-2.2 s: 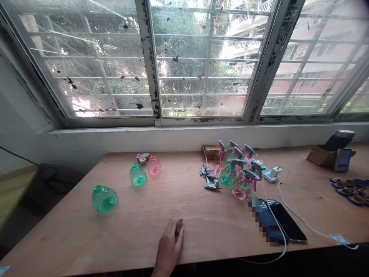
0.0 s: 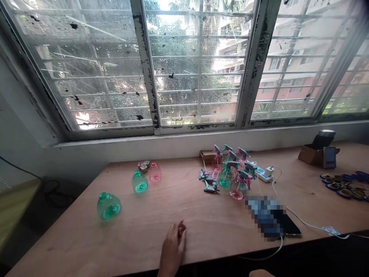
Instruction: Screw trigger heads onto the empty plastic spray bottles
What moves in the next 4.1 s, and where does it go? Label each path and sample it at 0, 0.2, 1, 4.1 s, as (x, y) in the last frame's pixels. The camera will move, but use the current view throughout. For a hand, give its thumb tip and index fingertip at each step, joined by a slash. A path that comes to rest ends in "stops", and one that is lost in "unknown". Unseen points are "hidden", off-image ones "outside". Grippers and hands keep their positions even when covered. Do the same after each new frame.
green ribbed plastic bottle: (108, 206) (108, 206) (110, 204) (187, 213)
grey and teal trigger head: (211, 189) (211, 189) (211, 189) (214, 211)
left hand: (185, 231)/(185, 222) (185, 229)/(184, 220) (128, 202)/(101, 207) (186, 220)/(175, 210)

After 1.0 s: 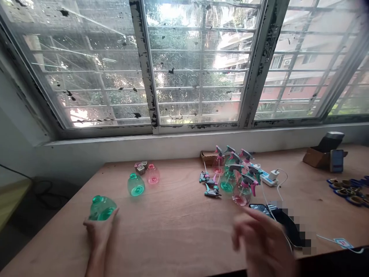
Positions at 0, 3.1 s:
green ribbed plastic bottle: (102, 210) (186, 221)
grey and teal trigger head: (212, 193) (216, 220)
left hand: (122, 207)/(92, 212) (185, 230)/(173, 217)
right hand: (240, 232)/(238, 211) (204, 222)/(206, 221)

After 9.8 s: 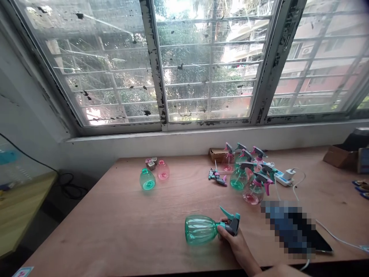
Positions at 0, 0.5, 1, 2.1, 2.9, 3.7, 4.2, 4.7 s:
green ribbed plastic bottle: (201, 230) (201, 229) hidden (201, 220) stops

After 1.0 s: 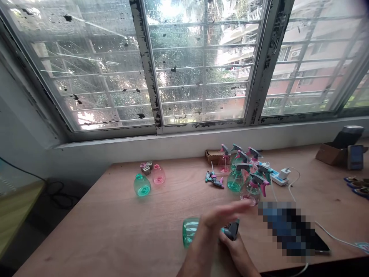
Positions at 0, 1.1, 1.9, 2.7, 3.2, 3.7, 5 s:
left hand: (227, 262)/(219, 214) (198, 241)/(185, 214) (196, 241)/(187, 216) (196, 240)/(188, 216) (199, 244)/(188, 216) (195, 242)/(185, 217) (196, 242)/(188, 217)

